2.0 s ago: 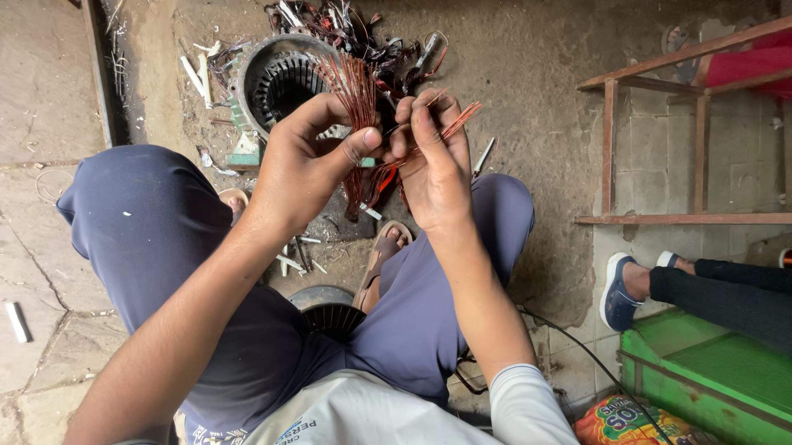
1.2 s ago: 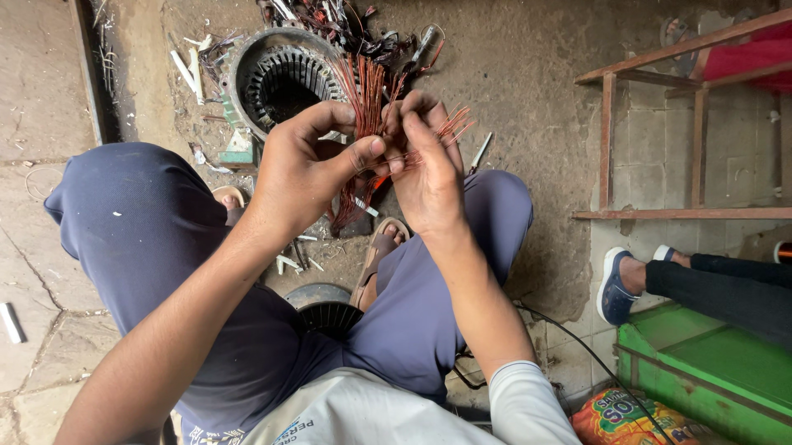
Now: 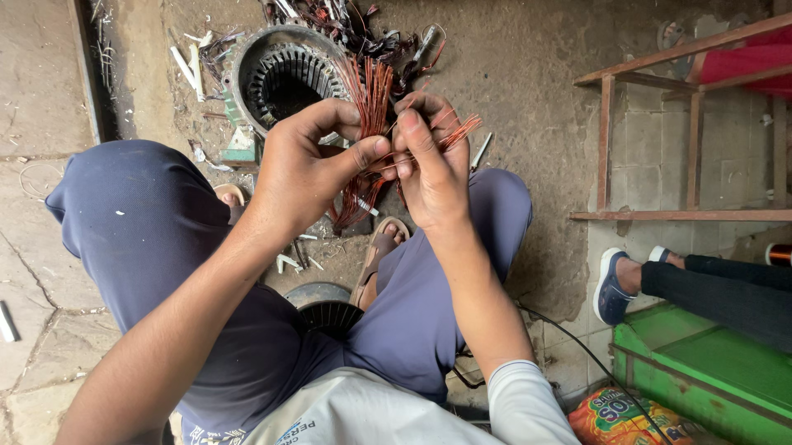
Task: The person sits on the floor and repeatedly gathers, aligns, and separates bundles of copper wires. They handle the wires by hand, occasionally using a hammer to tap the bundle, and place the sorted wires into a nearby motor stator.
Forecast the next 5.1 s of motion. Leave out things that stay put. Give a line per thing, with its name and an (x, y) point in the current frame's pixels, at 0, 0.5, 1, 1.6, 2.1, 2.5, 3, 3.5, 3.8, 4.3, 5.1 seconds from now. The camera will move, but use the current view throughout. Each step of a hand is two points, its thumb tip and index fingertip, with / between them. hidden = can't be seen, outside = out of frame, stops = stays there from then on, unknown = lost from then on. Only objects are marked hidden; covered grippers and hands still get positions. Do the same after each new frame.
left hand: (381, 145)/(373, 127) (377, 141)/(375, 125) (369, 134)/(362, 123) (377, 141)/(372, 124) (378, 142)/(363, 123) (376, 141)/(365, 121) (371, 138)/(358, 125) (363, 127)/(358, 106) (371, 141)/(356, 125) (369, 148)/(361, 129) (350, 130)/(340, 117)
right hand: (412, 117)/(405, 104) (405, 124)/(398, 97) (409, 115)/(404, 102) (406, 119)/(400, 114) (415, 114)/(415, 99) (402, 108)/(400, 98) (395, 119)/(393, 103) (405, 110)/(401, 102) (393, 123)/(392, 106) (404, 116)/(397, 101) (388, 104)/(387, 87)

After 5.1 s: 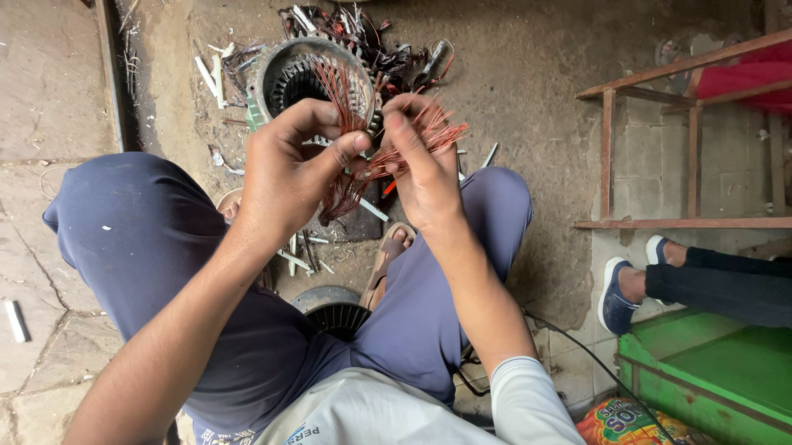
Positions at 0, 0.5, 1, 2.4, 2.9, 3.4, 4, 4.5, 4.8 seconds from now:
bare copper wire bundle: (374, 161) (372, 161) (371, 164) (380, 161) (383, 164) (384, 162) (383, 160) (392, 165) (391, 173)
left hand: (362, 140)/(352, 128) (360, 139)/(349, 133) (368, 146)/(359, 132) (368, 145)/(354, 128) (370, 152)/(357, 134) (371, 147)/(357, 130) (369, 145)/(357, 126) (376, 153)/(370, 127) (382, 154)/(372, 131)
right hand: (397, 116)/(397, 101) (388, 119)/(388, 108) (387, 125)/(388, 115) (410, 122)/(407, 110) (417, 120)/(401, 112) (404, 121)/(404, 106) (395, 119)/(393, 106) (406, 124)/(405, 120) (404, 125)/(402, 122)

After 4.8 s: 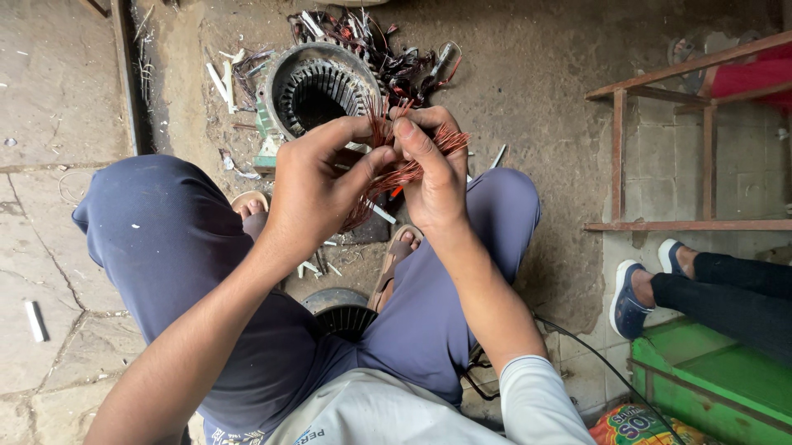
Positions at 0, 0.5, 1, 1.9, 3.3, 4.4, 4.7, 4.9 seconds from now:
left hand: (388, 156)/(377, 134) (383, 150)/(377, 129) (382, 154)/(369, 136) (380, 147)/(365, 120) (381, 152)/(378, 134) (372, 150)/(370, 135) (377, 152)/(372, 134) (380, 155)/(372, 145)
right hand: (409, 127)/(408, 125) (412, 122)/(410, 113) (403, 132)/(397, 119) (416, 119)/(403, 109) (409, 131)/(411, 123) (398, 126)/(391, 117) (413, 124)/(406, 113) (393, 136)/(387, 123)

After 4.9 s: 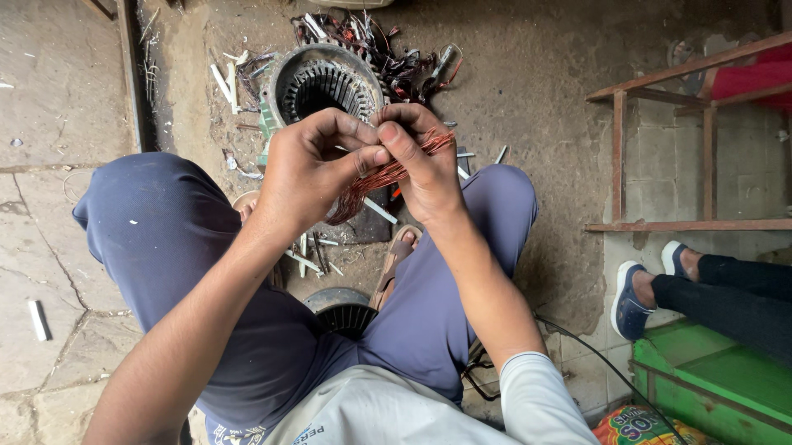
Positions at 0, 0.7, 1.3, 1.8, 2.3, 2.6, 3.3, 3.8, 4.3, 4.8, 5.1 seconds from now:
bare copper wire bundle: (386, 173) (384, 175) (383, 175) (381, 177) (380, 177) (382, 175) (448, 177) (485, 180) (440, 170) (402, 160) (363, 180)
left hand: (380, 150)/(371, 140) (378, 150)/(367, 143) (380, 154)/(365, 148) (379, 155)/(364, 148) (375, 155)/(362, 148) (376, 153)/(363, 145) (444, 207)/(422, 202) (441, 199)/(416, 182) (430, 179)/(405, 175) (391, 126)/(402, 146) (355, 119)/(357, 157)
right hand: (392, 131)/(387, 118) (381, 135)/(398, 88) (385, 134)/(418, 113) (382, 138)/(397, 97) (380, 142)/(390, 106) (379, 139)/(390, 105) (541, 94)/(507, 116) (609, 153)/(569, 171) (412, 174)/(427, 159) (357, 214)/(399, 162) (344, 224)/(346, 219)

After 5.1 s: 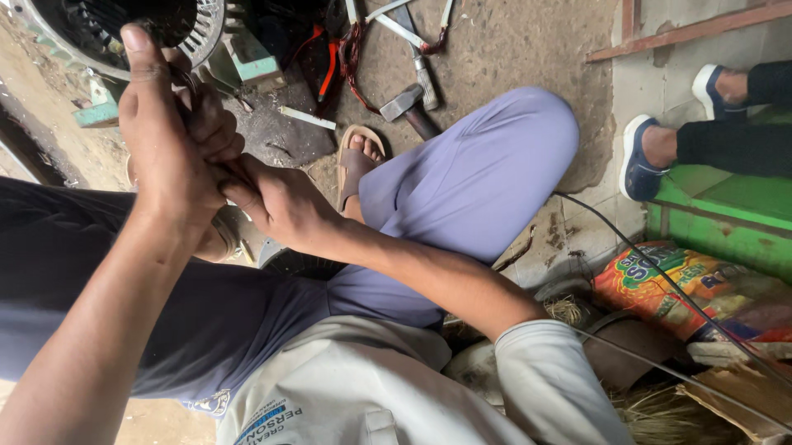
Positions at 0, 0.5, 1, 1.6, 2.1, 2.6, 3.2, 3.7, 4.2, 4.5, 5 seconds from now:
bare copper wire bundle: (204, 142) (195, 146) (256, 164) (250, 96) (309, 133) (340, 152) (302, 163) stops
copper wire bundle with white sleeve: (353, 72) (353, 72) (353, 72) (353, 72) (348, 64) (369, 110) (387, 130) (391, 106) (408, 93) (432, 96) (409, 21)
left hand: (125, 46)/(186, 103) (60, 48)/(132, 99) (179, 46)/(223, 117) (271, 85)/(272, 96) (296, 147)/(281, 141) (326, 158)/(323, 165) (371, 157)/(357, 124) (377, 112)/(369, 113) (385, 107)/(371, 108) (429, 107)/(421, 99) (388, 48)/(391, 71)
right hand: (231, 194)/(236, 182) (210, 168)/(223, 155) (256, 181)/(263, 170) (345, 105)/(360, 96) (353, 101)/(365, 99) (405, 117)/(409, 119) (442, 107)/(449, 127) (442, 93)/(448, 102) (436, 87)/(455, 92) (439, 100)/(449, 94) (470, 60)/(481, 45)

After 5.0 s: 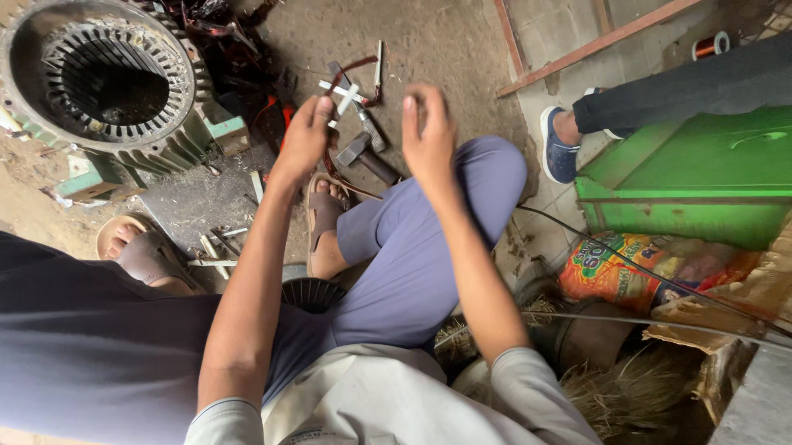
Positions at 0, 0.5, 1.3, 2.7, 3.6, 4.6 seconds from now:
copper wire bundle with white sleeve: (339, 77) (351, 138) (399, 109) (311, 172) (166, 160) outside
short copper wire bundle with white sleeve: hidden (315, 171) (323, 128) (321, 114) stops
left hand: (330, 101)/(336, 119) (320, 108)/(343, 122) (357, 140)/(363, 125) (260, 72)/(287, 94) (22, 194)/(61, 153) outside
right hand: (397, 101)/(404, 89) (347, 162)/(356, 150) (433, 147)/(421, 149) (350, 209)/(346, 226) (249, 201)/(263, 204) (149, 329)/(156, 318)

